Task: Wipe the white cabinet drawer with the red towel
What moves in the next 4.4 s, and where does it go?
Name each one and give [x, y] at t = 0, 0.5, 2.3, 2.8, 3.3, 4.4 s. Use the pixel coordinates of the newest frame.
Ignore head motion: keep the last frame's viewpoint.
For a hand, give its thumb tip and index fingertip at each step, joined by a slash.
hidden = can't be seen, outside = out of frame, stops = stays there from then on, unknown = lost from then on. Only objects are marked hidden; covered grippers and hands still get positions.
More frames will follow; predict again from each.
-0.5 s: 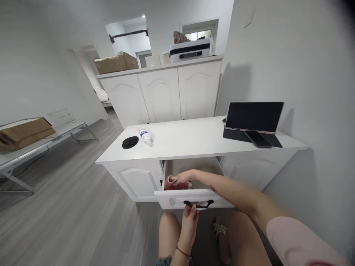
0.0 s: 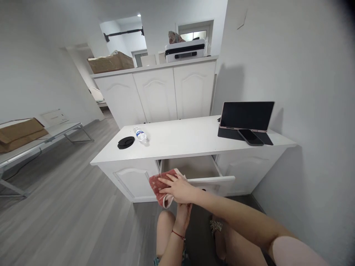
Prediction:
red towel with white pattern: [165, 186] [189, 184] hidden [185, 185] [230, 186] [226, 200]
white drawer with black handle: [193, 193] [196, 188] [196, 188] [196, 188] [193, 186] [188, 164]
right hand: [171, 196]/[160, 192] [191, 196]/[181, 191] unknown

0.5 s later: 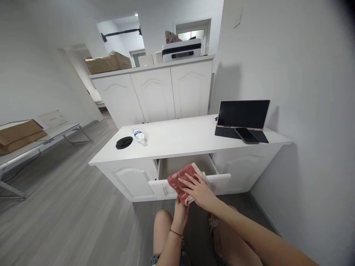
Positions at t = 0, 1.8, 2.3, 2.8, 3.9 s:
red towel with white pattern: [186, 183] hidden [182, 183] [226, 184] [223, 197]
white drawer with black handle: [191, 186] [191, 185] [191, 185] [189, 184] [185, 163]
left hand: [188, 193]/[186, 190] [161, 217]/[158, 217] [179, 206]/[176, 204] [187, 190]/[182, 194] [184, 166]/[179, 169]

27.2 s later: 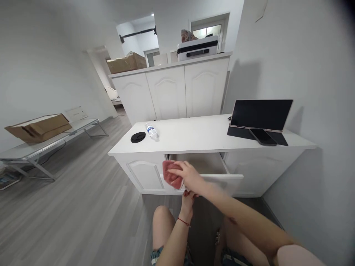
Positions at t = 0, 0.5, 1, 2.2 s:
red towel with white pattern: [174, 174] [172, 177] [190, 175] [212, 195]
white drawer with black handle: [202, 191] [202, 186] [203, 182] [200, 183]
right hand: [182, 174]/[170, 171] [169, 192]/[165, 181] [190, 187]/[183, 180] [210, 194]/[214, 190]

